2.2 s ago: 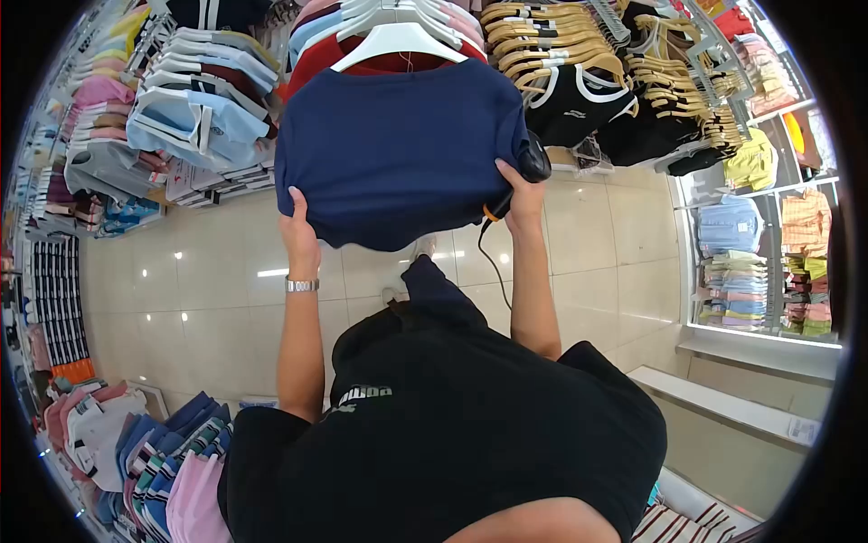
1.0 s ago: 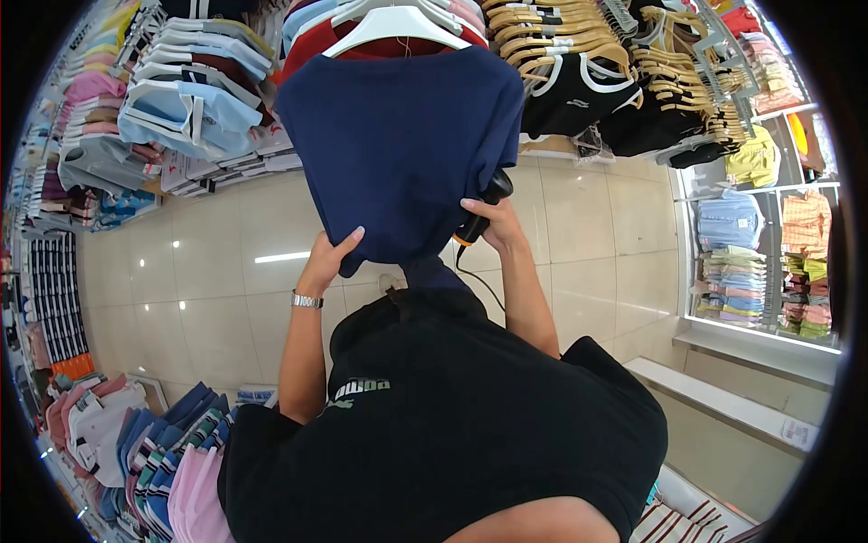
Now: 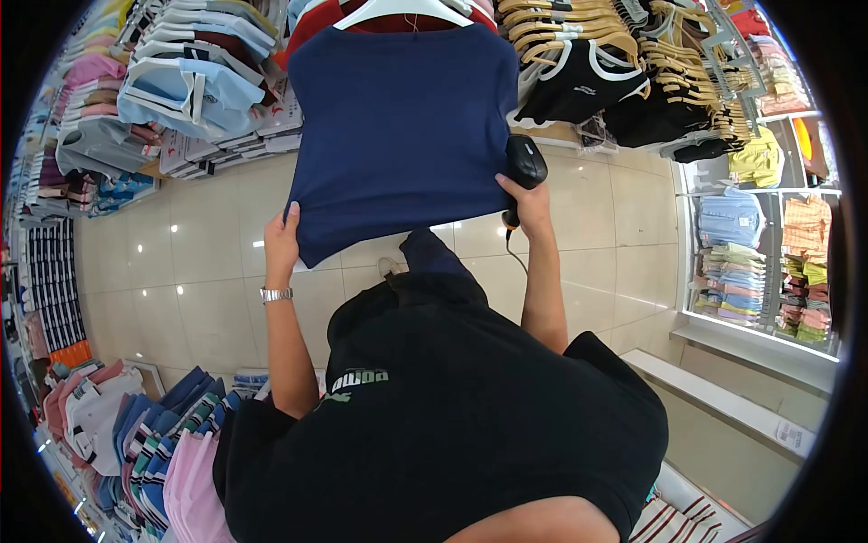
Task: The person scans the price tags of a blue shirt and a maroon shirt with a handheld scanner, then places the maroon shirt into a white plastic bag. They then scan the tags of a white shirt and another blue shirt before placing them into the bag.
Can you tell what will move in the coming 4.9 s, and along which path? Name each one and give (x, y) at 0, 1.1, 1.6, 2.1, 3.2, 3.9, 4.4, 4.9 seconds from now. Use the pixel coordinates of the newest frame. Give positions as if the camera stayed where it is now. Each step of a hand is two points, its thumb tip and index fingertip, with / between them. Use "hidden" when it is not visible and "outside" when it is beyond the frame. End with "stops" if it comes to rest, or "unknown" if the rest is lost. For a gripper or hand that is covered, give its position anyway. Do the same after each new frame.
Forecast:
navy blue T-shirt on white hanger: (401, 129) (405, 138) (392, 136) (391, 139) (393, 128) (389, 122) (377, 111) (371, 107)
black handheld barcode scanner: (523, 170) (500, 189) (476, 211) (514, 179) (481, 183) (465, 191) (414, 235) (408, 265)
left hand: (295, 203)/(305, 212) (360, 245)/(358, 219) (333, 235)/(341, 226) (301, 219)/(307, 213) (320, 208)/(333, 209) (350, 211)/(356, 204) (339, 187)/(355, 188) (340, 186)/(357, 185)
right hand: (500, 178)/(507, 162) (477, 198)/(480, 170) (458, 220)/(458, 204) (492, 192)/(499, 189) (465, 202)/(474, 198) (453, 214)/(459, 209) (411, 261)/(421, 255) (415, 293)/(423, 277)

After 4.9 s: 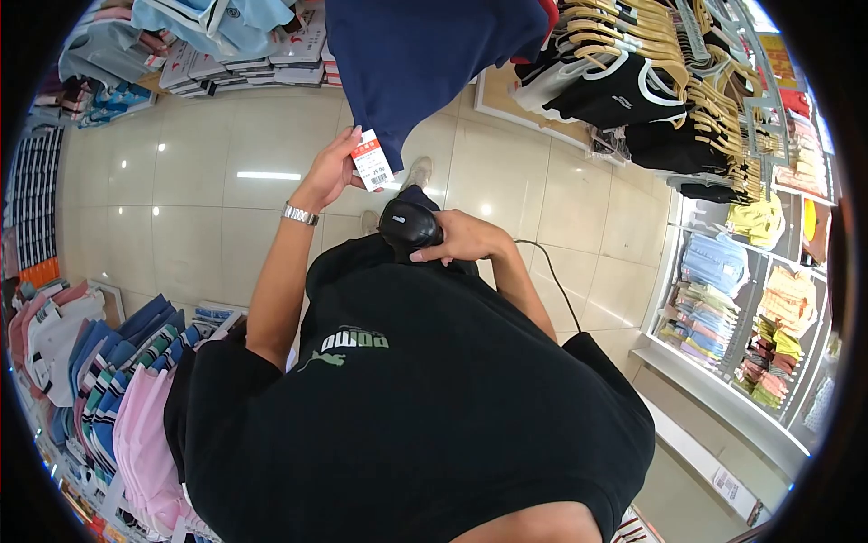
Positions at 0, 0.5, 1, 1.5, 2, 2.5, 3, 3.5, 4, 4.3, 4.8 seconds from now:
navy blue T-shirt on white hanger: (411, 54) (410, 50) (410, 54) (410, 58) (410, 55) (411, 39) (416, 23) outside outside outside outside
black handheld barcode scanner: (411, 228) (422, 201) (417, 204) (413, 208) (412, 209) (415, 202) (455, 147) (491, 75) (518, 48) (519, 20) (520, 19)
left hand: (356, 128)/(373, 132) (368, 129)/(366, 126) (368, 131)/(373, 131) (367, 134)/(374, 137) (368, 135)/(373, 135) (365, 136)/(367, 138) (360, 116)/(350, 103) outside outside outside outside
right hand: (414, 260)/(423, 244) (409, 234)/(420, 227) (410, 239)/(417, 214) (405, 241)/(414, 213) (404, 244)/(412, 218) (407, 234)/(413, 211) (442, 175)/(450, 157) (480, 95)/(485, 84) (515, 59)/(510, 58) (528, 38)/(513, 33) (527, 36)/(517, 36)

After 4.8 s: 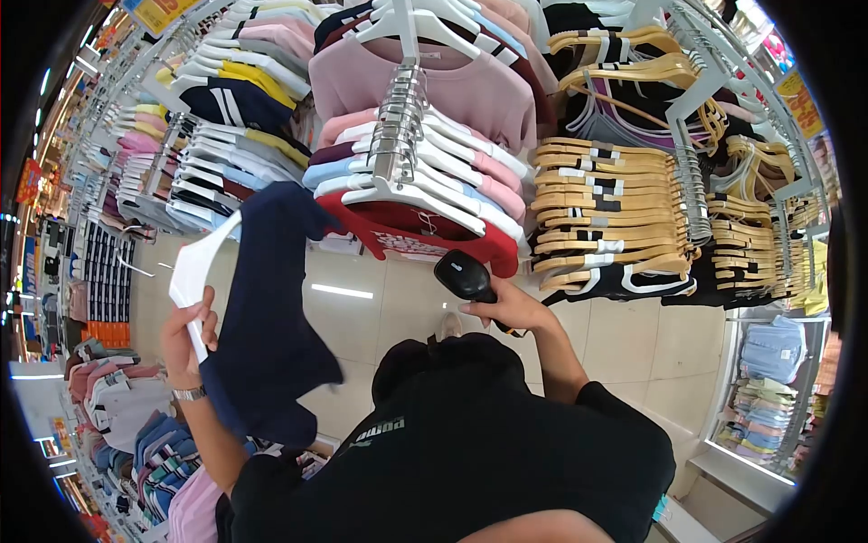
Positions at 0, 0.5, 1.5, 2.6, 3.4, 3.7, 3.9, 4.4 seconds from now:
navy blue T-shirt on white hanger: (264, 312) (259, 276) (229, 221) (254, 91) (290, 17) (284, 0) (282, 4) (293, 24)
black handheld barcode scanner: (465, 278) (466, 275) (479, 270) (511, 136) (523, 123) (526, 129) (520, 130) (511, 132)
left hand: (193, 303)/(198, 277) (123, 225)/(146, 191) (202, 137)/(189, 133) (320, 63)/(324, 52) (401, 33)/(402, 35) (411, 14)/(414, 19) (399, 15)/(410, 23) (376, 52)/(387, 59)
right hand: (463, 311)/(467, 293) (463, 307)/(469, 289) (474, 298)/(480, 286) (499, 165)/(499, 142) (504, 137)/(511, 127) (507, 145)/(514, 136) (499, 144)/(506, 136) (490, 147)/(495, 140)

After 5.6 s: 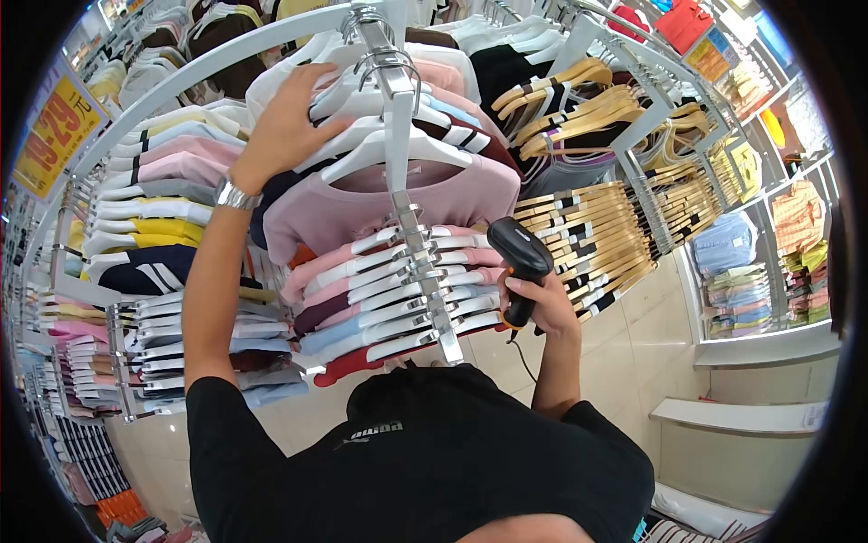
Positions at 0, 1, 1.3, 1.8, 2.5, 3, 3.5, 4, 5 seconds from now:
black handheld barcode scanner: (519, 258) (510, 264) (511, 271) (512, 283) (515, 310) (512, 352) (516, 399) (566, 360) (552, 361)
maroon sailor-collar shirt on white hanger: (441, 130) (441, 130) (367, 119) (293, 155) (260, 390) (342, 497) (449, 476) (480, 402) (458, 390)
left hand: (349, 112)/(337, 67) (335, 125)/(339, 98) (337, 126)/(349, 98) (253, 183)/(263, 161) (204, 371)/(197, 363) (305, 528)/(290, 523) (384, 511)/(372, 500) (434, 408)/(425, 389) (366, 446)/(343, 411)
right hand: (510, 285)/(504, 265) (498, 288)/(495, 279) (500, 295)/(497, 282) (504, 308)/(496, 292) (512, 336)/(503, 325) (510, 386)/(496, 367) (525, 428)/(496, 395) (560, 392)/(547, 360) (551, 389)/(536, 361)

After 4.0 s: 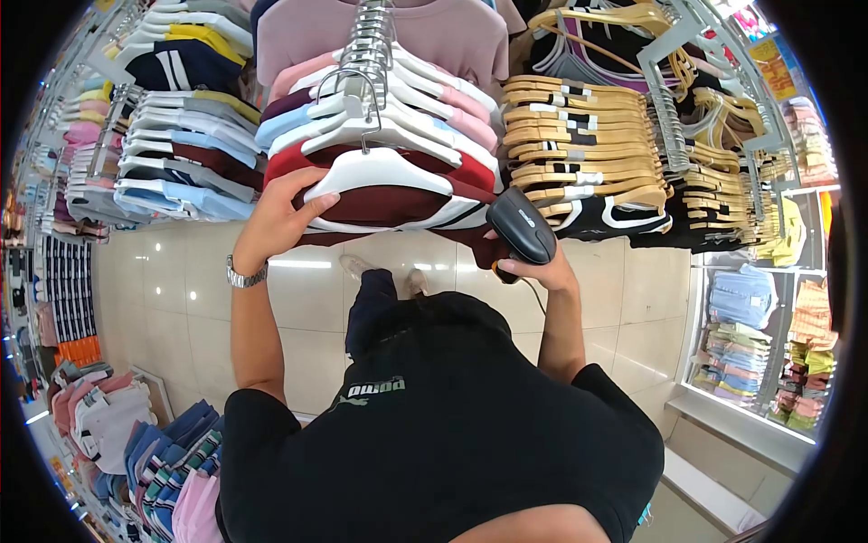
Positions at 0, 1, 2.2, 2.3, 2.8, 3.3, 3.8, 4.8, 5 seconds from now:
black handheld barcode scanner: (521, 231) (511, 249) (454, 396) (432, 390) (454, 388) (469, 377) (473, 357) (451, 369) (437, 380)
maroon sailor-collar shirt on white hanger: (387, 210) (385, 231) (380, 323) (381, 331) (362, 342) (382, 334) (377, 327) (377, 322) (376, 314)
left hand: (334, 199)/(336, 178) (277, 269)/(276, 233) (346, 352)/(359, 331) (361, 360)/(364, 332) (333, 357)/(331, 330) (323, 360)/(321, 333) (282, 347)/(299, 339) (324, 353)/(333, 338) (340, 368)/(347, 352)
right hand: (501, 269)/(497, 222) (498, 282)/(492, 241) (438, 418)/(440, 373) (415, 416)/(414, 372) (441, 401)/(441, 381) (453, 394)/(452, 362) (453, 369)/(458, 357) (435, 384)/(434, 362) (424, 397)/(422, 376)

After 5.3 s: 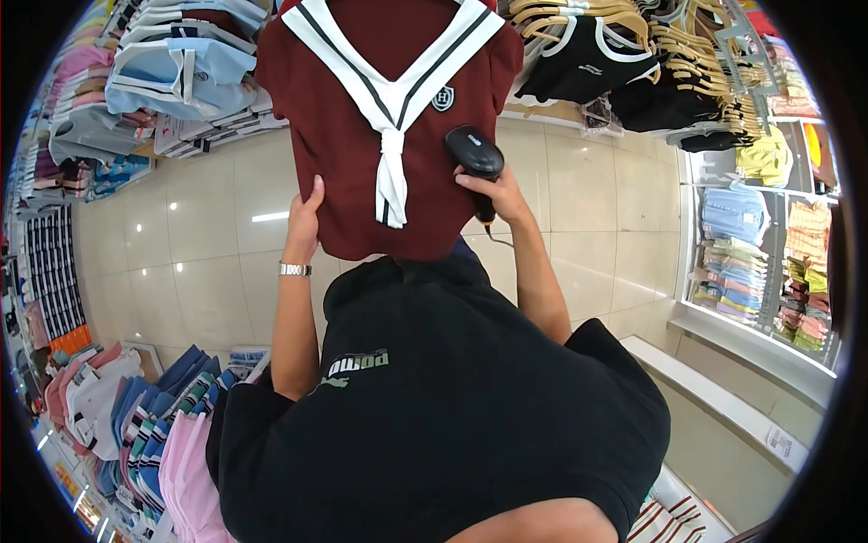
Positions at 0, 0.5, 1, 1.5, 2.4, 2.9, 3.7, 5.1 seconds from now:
black handheld barcode scanner: (476, 160) (513, 134) (474, 162) (476, 189) (538, 169) (491, 182) (493, 178) (459, 136)
maroon sailor-collar shirt on white hanger: (391, 119) (390, 115) (392, 111) (390, 116) (389, 122) (389, 116) (395, 104) (427, 21)
left hand: (317, 176)/(333, 177) (266, 167)/(271, 173) (314, 170)/(322, 172) (313, 195)/(319, 186) (238, 188)/(252, 192) (280, 188)/(288, 178) (301, 188)/(301, 184) outside
right hand: (462, 180)/(461, 173) (499, 148)/(502, 146) (466, 183)/(458, 172) (470, 206)/(457, 188) (546, 172)/(523, 156) (488, 197)/(470, 172) (490, 194)/(471, 165) (458, 155)/(457, 145)

